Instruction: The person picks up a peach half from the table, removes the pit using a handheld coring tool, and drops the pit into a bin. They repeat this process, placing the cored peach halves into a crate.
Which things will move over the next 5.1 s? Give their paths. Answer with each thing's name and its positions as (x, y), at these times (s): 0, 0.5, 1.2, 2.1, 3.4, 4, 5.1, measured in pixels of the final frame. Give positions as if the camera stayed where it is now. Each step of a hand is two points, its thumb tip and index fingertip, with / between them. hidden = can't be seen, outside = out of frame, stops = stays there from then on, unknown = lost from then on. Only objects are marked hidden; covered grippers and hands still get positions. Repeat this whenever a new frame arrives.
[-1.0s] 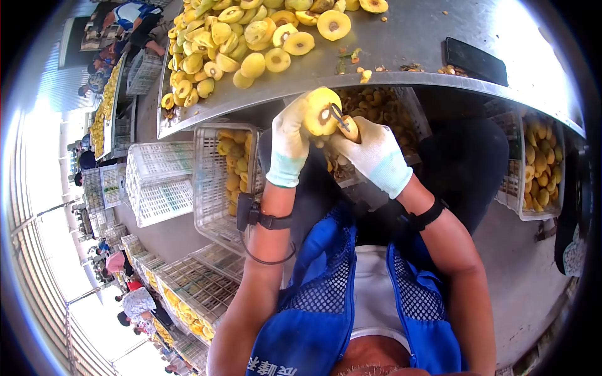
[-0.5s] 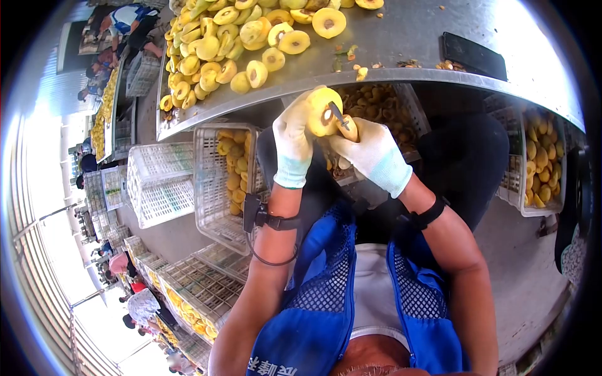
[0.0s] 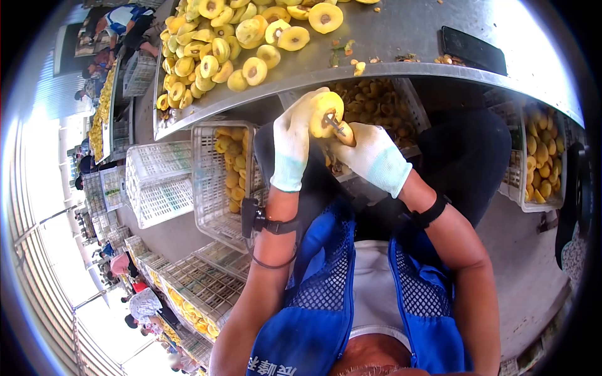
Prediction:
wooden-handled coring tool: (343, 133) (344, 144) (341, 148) (337, 141) (346, 117) (345, 131) (331, 167)
yellow peach half: (325, 114) (325, 119) (339, 123) (319, 115) hidden hidden hidden
yellow peach half: (255, 70) (255, 70) (255, 70) (255, 70) (314, 86) (328, 115) (282, 202)
left hand: (310, 100)/(321, 92) (333, 129)/(328, 100) (334, 114)/(349, 103) (331, 112)/(334, 106) (318, 94)/(306, 72) (325, 118)/(322, 92) (320, 119)/(342, 118)
right hand: (336, 143)/(346, 148) (337, 159)/(343, 160) (335, 176)/(344, 181) (338, 151)/(344, 150) (334, 130)/(346, 131) (338, 141)/(347, 145) (322, 190)/(328, 199)

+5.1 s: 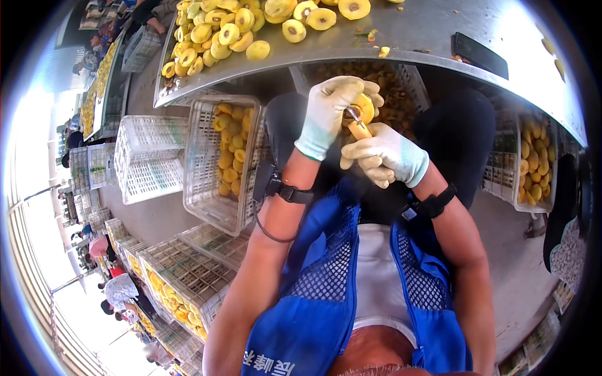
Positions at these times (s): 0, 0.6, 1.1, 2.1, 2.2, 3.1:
wooden-handled coring tool: (358, 129) (366, 108) (364, 107) (366, 118) (365, 117) (361, 133)
yellow peach half: (258, 50) (258, 50) (260, 44) (352, 99) (354, 97) (360, 114)
left hand: (355, 80)/(371, 87) (234, 84)/(223, 77) (270, 44)/(255, 36) (342, 82)/(354, 78) (344, 82)/(354, 76) (362, 88)/(373, 106)
right hand: (348, 151)/(350, 162) (348, 122)/(347, 131) (348, 119)/(347, 125) (355, 133)/(361, 142) (354, 134)/(360, 142) (353, 157)/(357, 165)

